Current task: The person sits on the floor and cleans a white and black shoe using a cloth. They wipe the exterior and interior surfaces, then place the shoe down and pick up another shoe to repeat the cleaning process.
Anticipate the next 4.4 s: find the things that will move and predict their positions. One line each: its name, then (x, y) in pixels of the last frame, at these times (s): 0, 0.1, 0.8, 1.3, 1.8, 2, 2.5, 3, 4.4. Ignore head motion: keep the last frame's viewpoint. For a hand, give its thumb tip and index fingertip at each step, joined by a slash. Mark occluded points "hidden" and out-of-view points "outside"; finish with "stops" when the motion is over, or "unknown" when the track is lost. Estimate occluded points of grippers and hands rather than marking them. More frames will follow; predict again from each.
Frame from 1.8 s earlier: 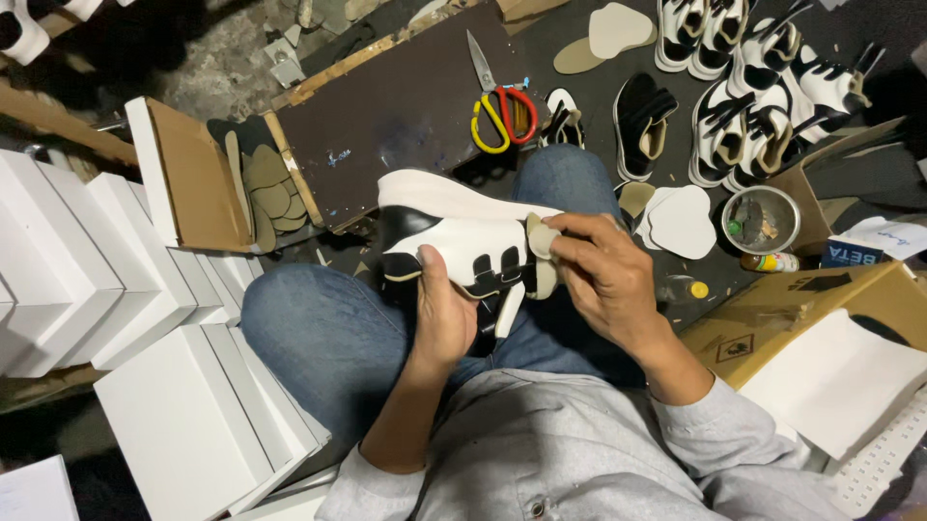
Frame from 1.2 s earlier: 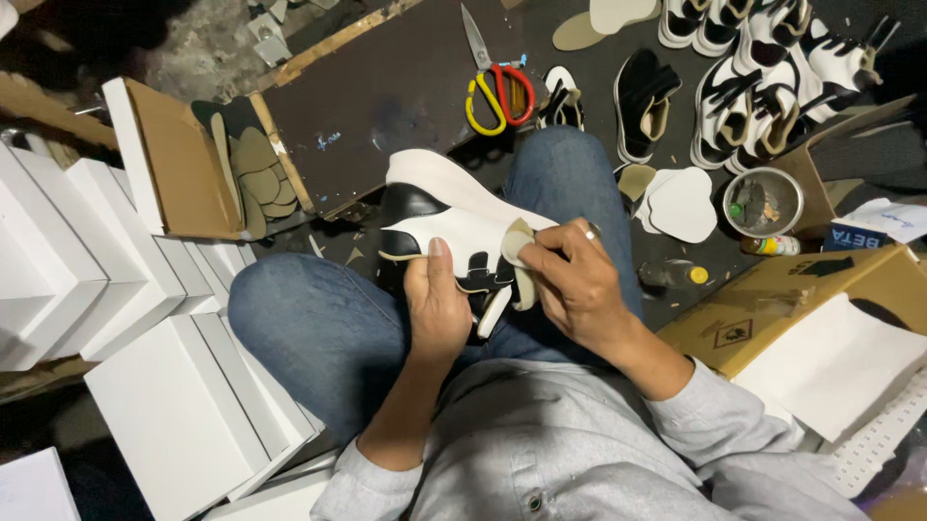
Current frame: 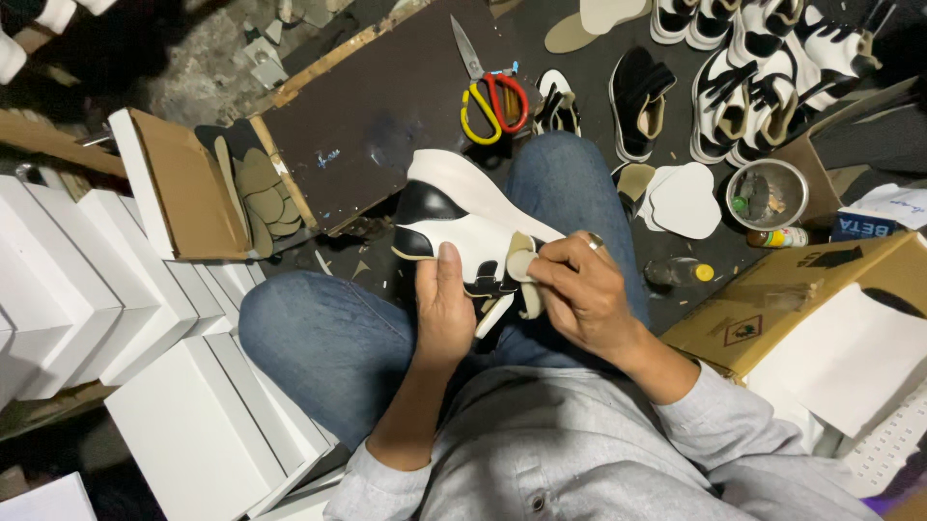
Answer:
white and black strap shoe: (471, 234) (466, 238) (464, 227) (458, 228) (438, 244) (447, 244) (493, 246) (490, 220) (499, 236)
small beige cleaning cloth: (523, 268) (529, 262) (454, 235) (516, 212) (502, 282) (524, 268) (588, 236) (539, 235) (573, 267)
left hand: (448, 254)/(459, 238) (443, 257)/(437, 236) (426, 294)/(462, 213) (498, 306)/(505, 274) (510, 307)/(497, 325) (529, 301)/(515, 325) (582, 318)/(551, 323) stops
right hand: (538, 273)/(528, 284) (543, 267)/(533, 277) (471, 278)/(462, 270) (534, 229)/(515, 226) (528, 302)/(502, 298) (549, 280)/(521, 284) (604, 252)/(587, 249) (559, 245)/(541, 247) (588, 289)/(577, 288)

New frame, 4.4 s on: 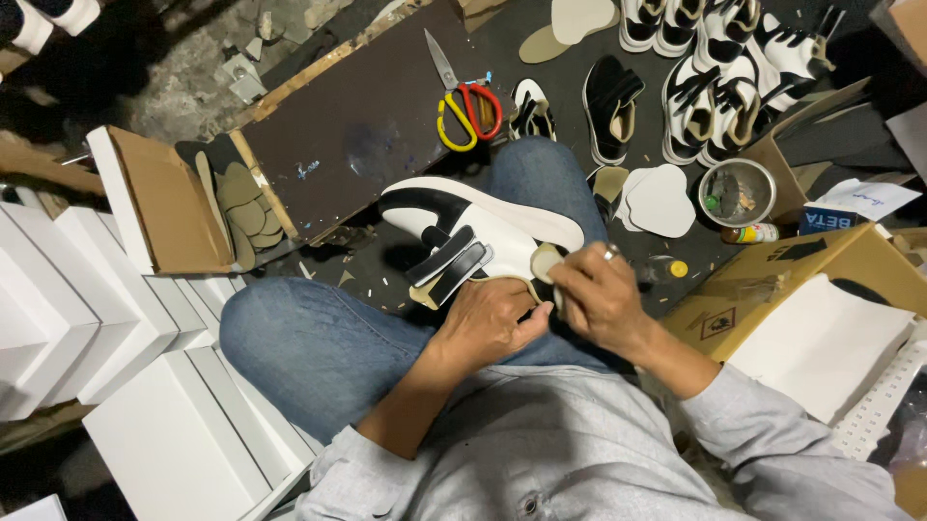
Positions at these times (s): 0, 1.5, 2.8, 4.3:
white and black strap shoe: (475, 239) (495, 290) (499, 291) (501, 263)
small beige cleaning cloth: (547, 266) (483, 271) (515, 227) (517, 342)
left hand: (556, 314)/(526, 325) (467, 218)/(514, 227) (487, 242)/(513, 248) (470, 236)/(481, 219)
right hand: (562, 287)/(552, 287) (513, 289)/(501, 290) (541, 260)/(522, 248) (524, 360)/(520, 364)

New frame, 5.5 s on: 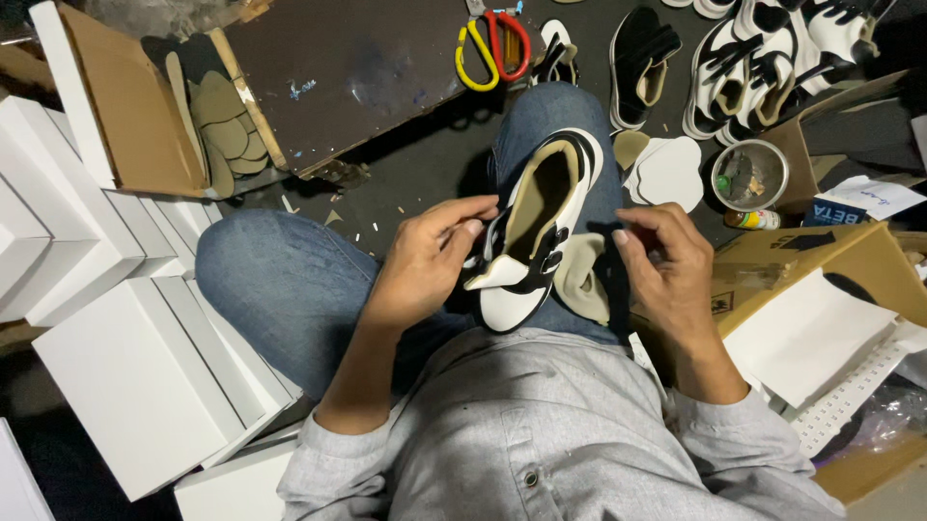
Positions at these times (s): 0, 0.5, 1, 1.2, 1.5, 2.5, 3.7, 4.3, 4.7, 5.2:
stack of white paper inserts: (671, 172) (671, 172) (671, 172) (671, 172) (671, 172) (671, 172) (674, 167) (676, 166) (683, 154) (640, 40)
left hand: (477, 232)/(498, 209) (496, 259)/(544, 228) (516, 281)/(518, 255) (519, 279)/(519, 267) (524, 274)/(517, 266) (533, 320)/(492, 236) (457, 227)/(478, 229) (463, 234)/(480, 236) (462, 239)/(476, 242) (490, 256)/(503, 229)
right hand: (621, 239)/(621, 220) (535, 298)/(544, 237) (544, 280)/(562, 290) (547, 285)/(563, 291) (558, 262)/(575, 263) (620, 213)/(619, 181) (634, 191)/(670, 195) (648, 192)/(673, 182) (699, 156)/(704, 161) (680, 110)/(669, 66)

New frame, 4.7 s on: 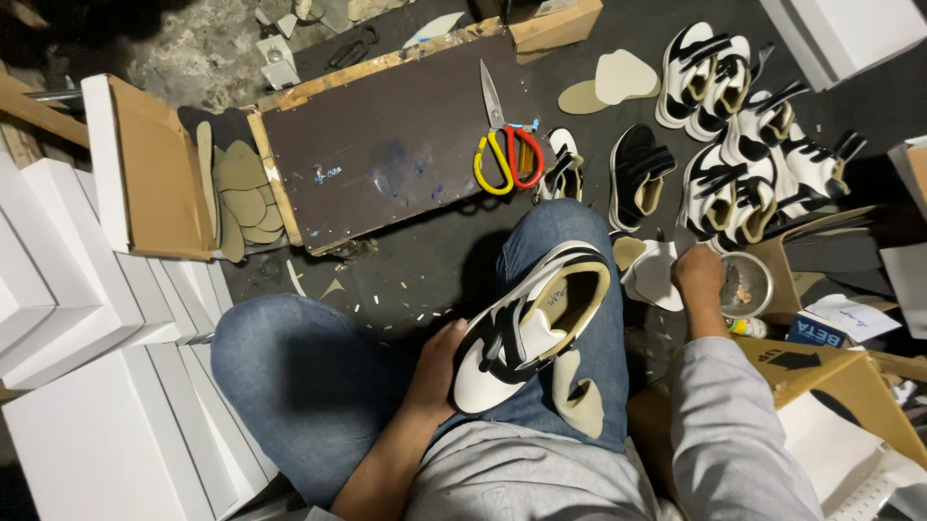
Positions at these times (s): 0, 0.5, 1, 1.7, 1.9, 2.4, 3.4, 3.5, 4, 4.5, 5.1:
white and black strap shoe: (529, 327) (552, 352) (550, 365) (551, 354) stops
stack of white paper inserts: (676, 260) (659, 194) (497, 152) (475, 149) (471, 149) (468, 152) (468, 155) (468, 157) (456, 158) (454, 153) (445, 162)
left hand: (466, 333)/(480, 337) (495, 357)/(509, 331) (501, 365)/(516, 344) (499, 358)/(515, 342) stops
right hand: (690, 263)/(695, 267) (679, 240)/(670, 204) (514, 197)/(500, 168) (514, 185)/(505, 122) (513, 182)/(510, 122) (507, 180)/(507, 123) (503, 200)/(494, 151) (504, 198)/(492, 152) (499, 185)/(497, 161) (523, 149)/(535, 132) (524, 148)/(543, 118)

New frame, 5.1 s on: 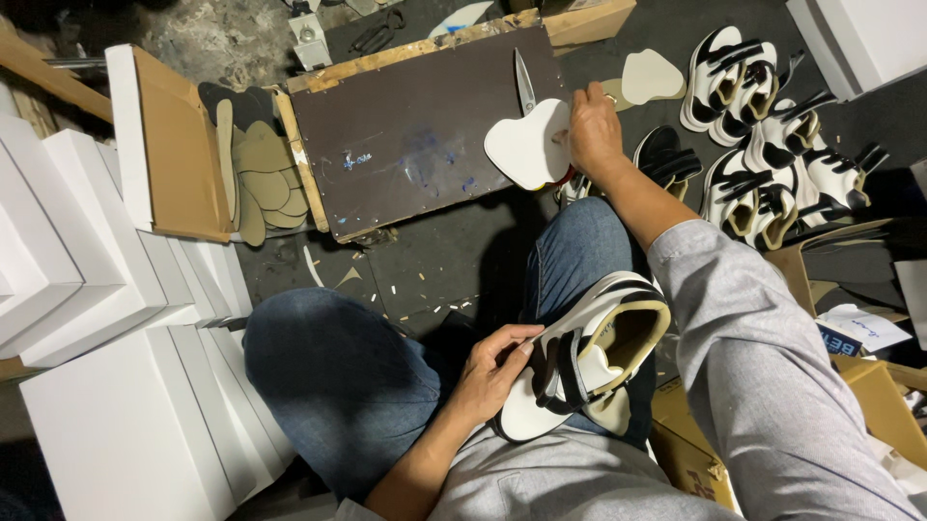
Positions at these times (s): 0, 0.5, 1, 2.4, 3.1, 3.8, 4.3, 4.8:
white and black strap shoe: (581, 355) (582, 356) (579, 382) stops
single white paper insert: hidden (533, 120) (487, 177) (516, 216) (432, 185) (569, 258) (563, 287) (590, 320)
left hand: (529, 351)/(545, 340) (530, 352)/(545, 338) (504, 256)/(447, 177) (482, 247)/(492, 213) (392, 225)/(414, 205) (597, 355)/(579, 261) (567, 346)/(551, 229) (594, 350)/(573, 274)
right hand: (552, 143)/(575, 114) (556, 130)/(577, 118) (544, 181)/(544, 161) (547, 215)/(533, 202) (579, 139)/(593, 99) (577, 257)/(560, 242) (619, 348)/(633, 180) (610, 369)/(597, 279)

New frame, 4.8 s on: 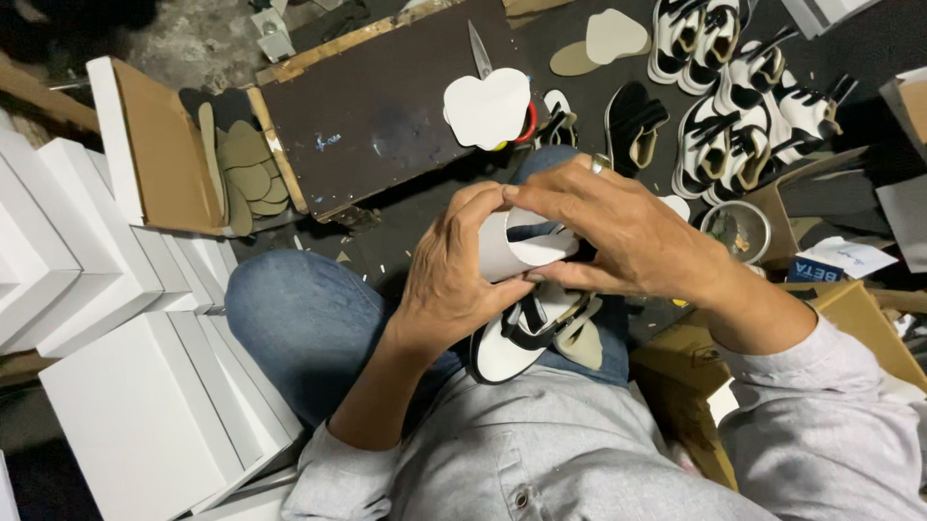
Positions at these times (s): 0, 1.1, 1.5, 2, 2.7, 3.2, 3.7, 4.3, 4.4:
white and black strap shoe: (529, 321) (553, 282) (554, 280) (551, 275) (549, 281) (551, 280) (550, 284) stops
single white paper insert: (521, 245) (563, 290) (562, 284) hidden hidden hidden hidden hidden hidden
left hand: (540, 281)/(503, 205) (541, 339)/(542, 346) (541, 338)/(539, 341) (539, 338)/(545, 329) (534, 322)/(545, 316) (546, 307)/(529, 289) (535, 318)/(539, 284) (520, 292)/(538, 281) (515, 291)/(532, 278)
right hand: (538, 282)/(514, 199) (600, 302)/(544, 290) (611, 288)/(577, 278) (586, 311)/(559, 307) (567, 354)/(595, 334) (558, 328)/(575, 326) (559, 311)/(571, 315) (554, 310)/(574, 325) (561, 306)/(580, 318)

